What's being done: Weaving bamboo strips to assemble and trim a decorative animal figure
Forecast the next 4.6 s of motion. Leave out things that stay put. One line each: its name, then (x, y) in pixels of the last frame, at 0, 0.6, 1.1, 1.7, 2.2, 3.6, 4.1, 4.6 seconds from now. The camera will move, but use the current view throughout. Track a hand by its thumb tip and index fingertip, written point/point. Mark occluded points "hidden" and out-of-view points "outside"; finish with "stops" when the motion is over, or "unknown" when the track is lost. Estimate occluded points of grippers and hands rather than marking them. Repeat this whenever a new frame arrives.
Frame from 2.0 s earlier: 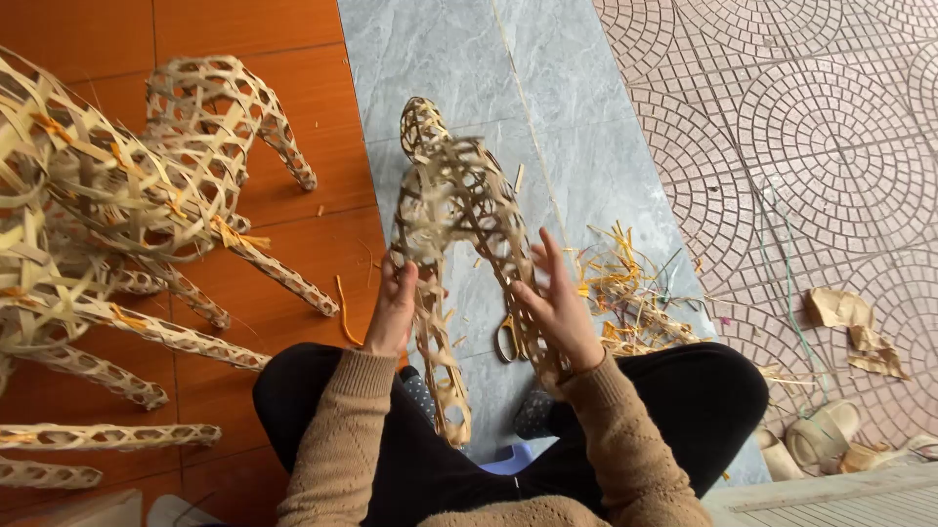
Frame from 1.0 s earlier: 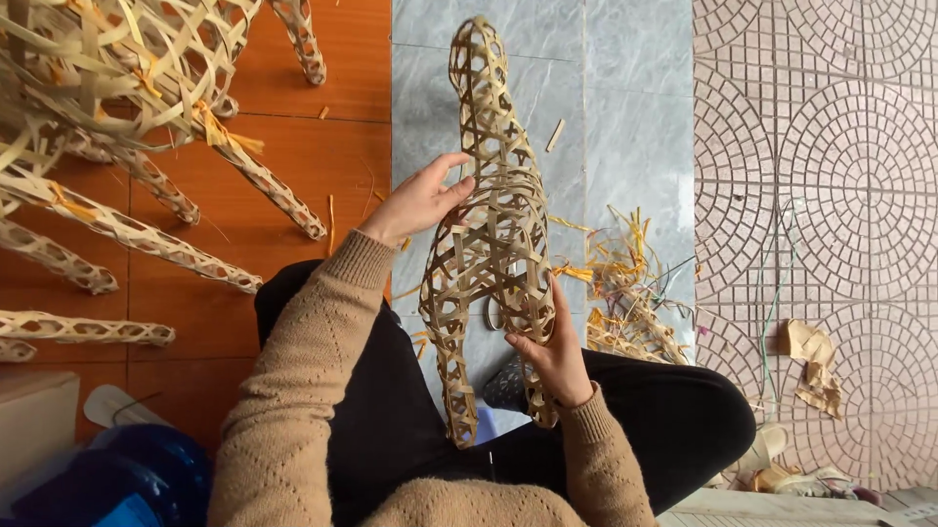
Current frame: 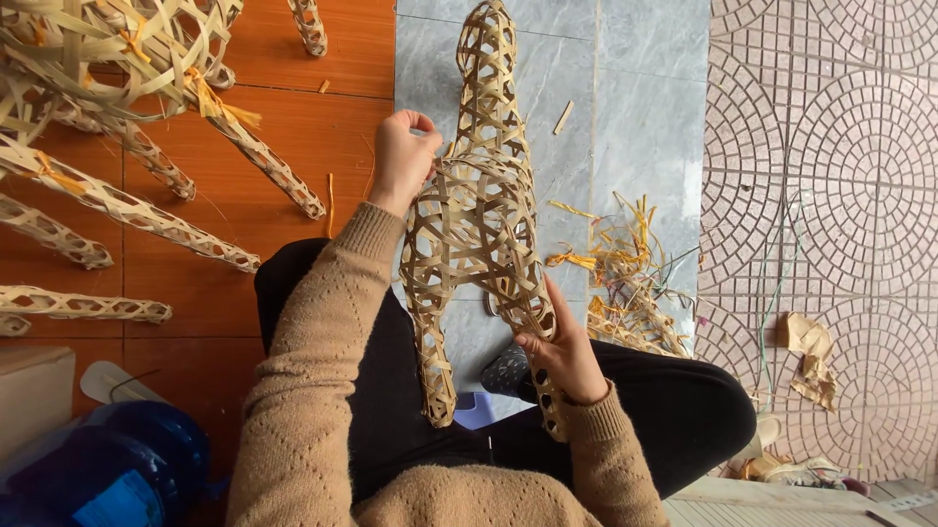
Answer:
woven bamboo animal figure: (478, 198) (483, 192) (492, 197) (540, 156) (544, 157) (753, 122) (595, 85) (531, 140)
left hand: (433, 142)/(435, 131) (449, 127)/(450, 124) (491, 201)/(478, 153) (507, 258)/(451, 192) (498, 296)/(483, 230) (444, 35)/(452, 49) unknown
right hand: (514, 335)/(546, 271) (507, 312)/(557, 259) (513, 314)/(561, 257) (541, 242)/(588, 216) (537, 246)/(586, 217) (779, 315)/(771, 236) (644, 282)/(674, 224) (641, 265)/(655, 233)

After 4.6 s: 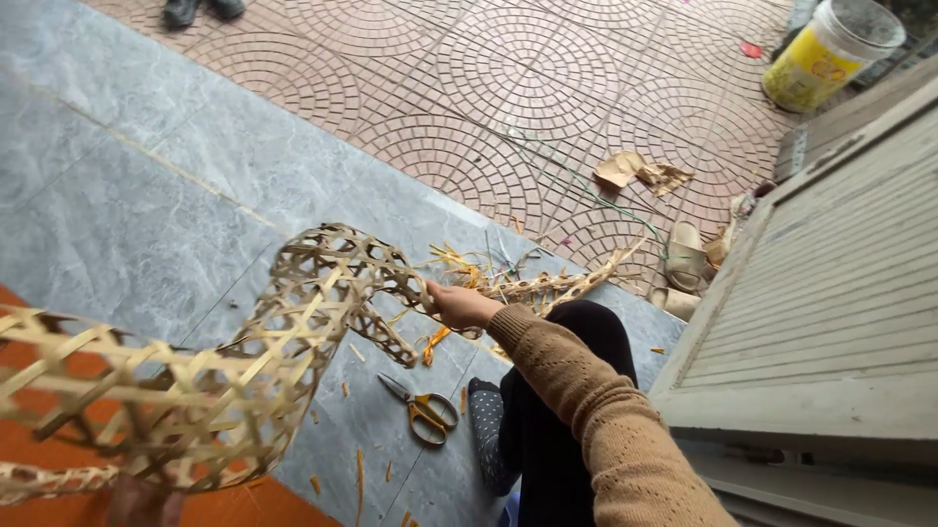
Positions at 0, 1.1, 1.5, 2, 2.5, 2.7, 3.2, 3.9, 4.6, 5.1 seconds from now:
woven bamboo animal figure: (271, 366) (201, 364) (194, 378) (117, 388) (50, 440) (44, 437) (10, 438) (47, 426) (68, 418) (65, 416)
yellow-handled scissors: (419, 408) (419, 408) (419, 408) (419, 408) (419, 408) (415, 391) (402, 423) (275, 431) (273, 400) (390, 453)
left hand: (189, 476)/(186, 424) (230, 423)/(181, 425) (210, 444)/(159, 414) (117, 485)/(85, 444) (133, 514)/(37, 472) (126, 520)/(37, 471) (98, 517)/(31, 461) (143, 486)/(55, 454) (155, 479)/(72, 448) (149, 489)/(85, 455)
right hand: (443, 312)/(425, 287) (325, 408)/(294, 398) (231, 402)/(215, 410) (171, 383)/(158, 405) (318, 352)/(318, 358) (420, 411)/(420, 384) (394, 438)/(394, 433) (261, 452)/(266, 392) (251, 411)/(263, 383) (372, 461)/(391, 449)

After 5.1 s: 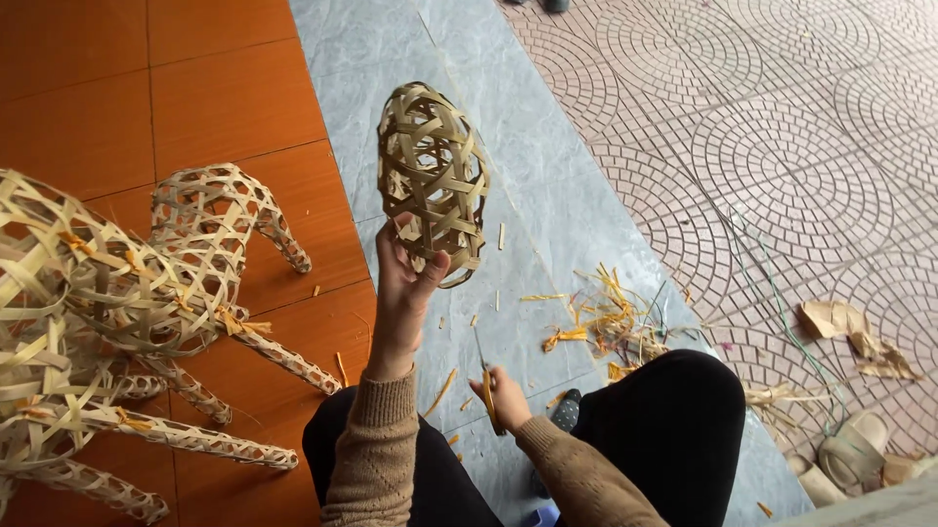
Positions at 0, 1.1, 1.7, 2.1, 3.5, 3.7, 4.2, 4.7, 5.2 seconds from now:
woven bamboo animal figure: (432, 183) (482, 196) (499, 209) (412, 238) (390, 200) (418, 196) (438, 198) (421, 188) (428, 196)
yellow-handled scissors: (488, 388) (543, 339) (543, 339) (543, 339) (603, 307) (631, 312) (620, 301) (701, 296) (662, 297)
left hand: (443, 255)/(412, 215) (429, 257)/(424, 210) (498, 293)/(429, 229) (385, 291)/(365, 271) (350, 246)/(349, 235) (361, 244)/(373, 231) (354, 242)/(376, 236) (338, 245)/(360, 235) (352, 244)/(365, 238)
right hand: (472, 382)/(489, 386) (458, 287)/(469, 240) (398, 318)/(405, 269) (434, 328)/(425, 270) (589, 314)/(607, 320) (611, 307)/(633, 294) (609, 311)/(630, 297) (688, 295)/(690, 277) (647, 312)/(672, 289)

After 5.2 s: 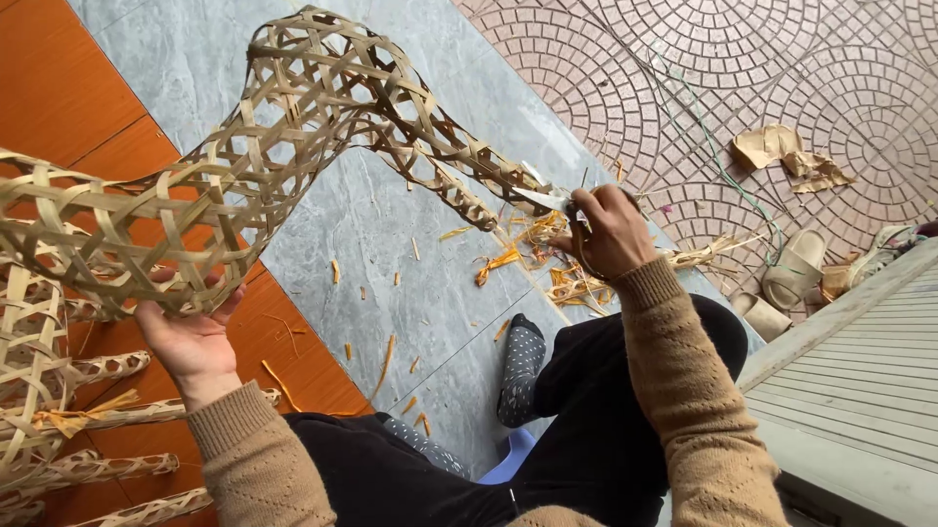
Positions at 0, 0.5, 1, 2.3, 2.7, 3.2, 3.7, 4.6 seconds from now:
woven bamboo animal figure: (234, 190) (221, 202) (276, 222) (297, 167) (353, 201) (327, 232) stops
yellow-handled scissors: (569, 212) (558, 219) (429, 368) (424, 386) stops
narrow woven bamboo leg with loose strip ends: (696, 255) (696, 255) (696, 255) (675, 278) (732, 220) (240, 309) (212, 340) (344, 279)
left hand: (152, 292)/(172, 273) (155, 293)/(161, 267) (326, 278)/(245, 272) (218, 235)/(224, 234) (284, 245)/(283, 261) (138, 299)/(135, 268) (216, 296)/(215, 263) (368, 275)/(347, 252)
right hand: (550, 243)/(574, 205) (534, 222)/(538, 234) (433, 383)/(442, 363) (613, 282)/(625, 281) (663, 252)/(729, 228) (416, 331)/(376, 275) (432, 288)/(423, 278) (383, 272)/(386, 265)

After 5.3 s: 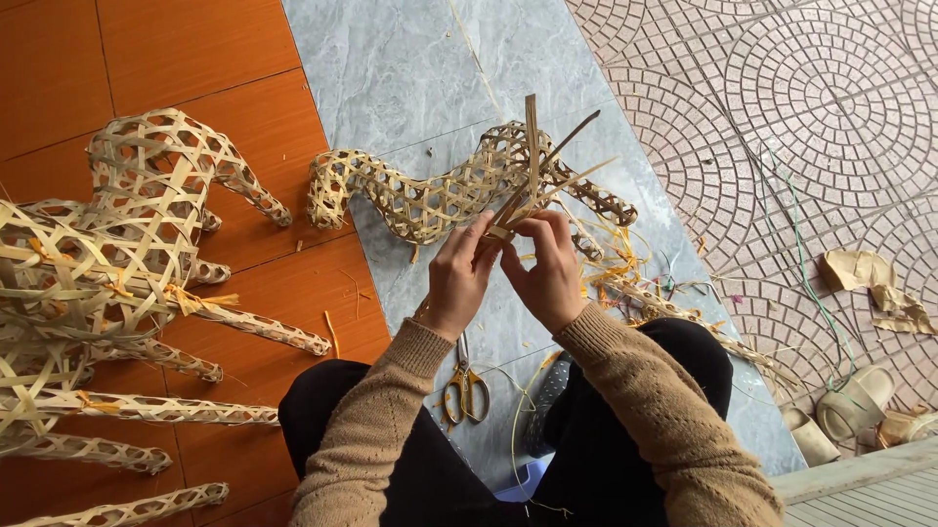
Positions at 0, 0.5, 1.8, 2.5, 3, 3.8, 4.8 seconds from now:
narrow woven bamboo leg with loose strip ends: (495, 234) (495, 238) (416, 315) (494, 248) (483, 253) (475, 330) (498, 279)
left hand: (499, 242)/(490, 211) (494, 245)/(492, 222) (506, 304)/(498, 297) (508, 254)/(494, 259) (495, 256)/(484, 250) (518, 317)/(524, 320) (504, 267)/(520, 280)
right hand: (507, 239)/(518, 227) (510, 241)/(511, 228) (534, 254)/(530, 251) (503, 265)/(509, 261) (507, 274)/(507, 275) (508, 313)/(534, 321) (499, 277)/(524, 289)

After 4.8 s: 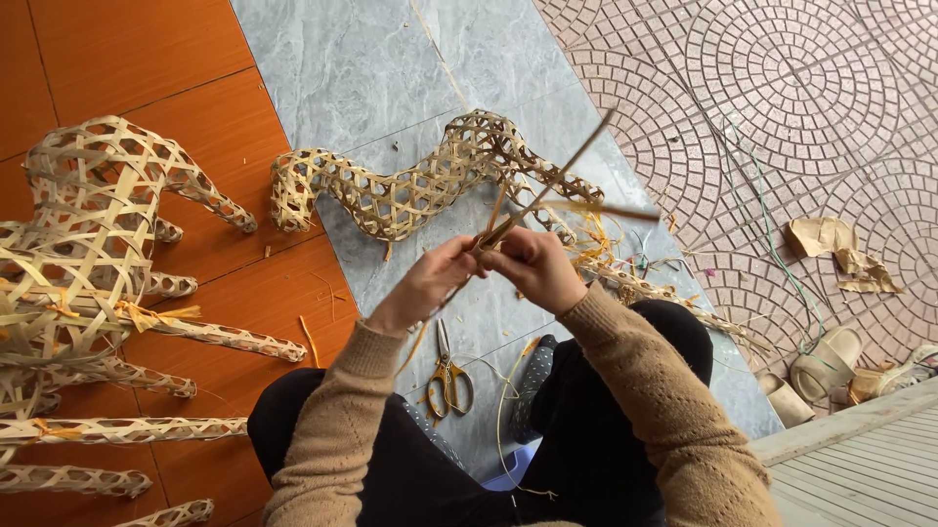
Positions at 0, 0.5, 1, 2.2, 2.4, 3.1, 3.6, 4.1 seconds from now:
narrow woven bamboo leg with loose strip ends: (466, 263) (453, 303) (476, 264) (470, 257) (474, 259) (456, 247) (446, 291) (449, 252)
left hand: (471, 251)/(490, 263) (471, 246)/(490, 296) (489, 269)/(493, 230) (490, 256)/(492, 243) (488, 256)/(492, 248) (471, 244)/(476, 236) (465, 258)/(468, 285) (448, 251)/(458, 258)
right hand: (465, 261)/(492, 271) (465, 281)/(482, 294) (477, 263)/(491, 265) (481, 241)/(494, 199) (484, 233)/(487, 222) (491, 254)/(485, 265) (473, 270)/(478, 267) (449, 252)/(453, 249)

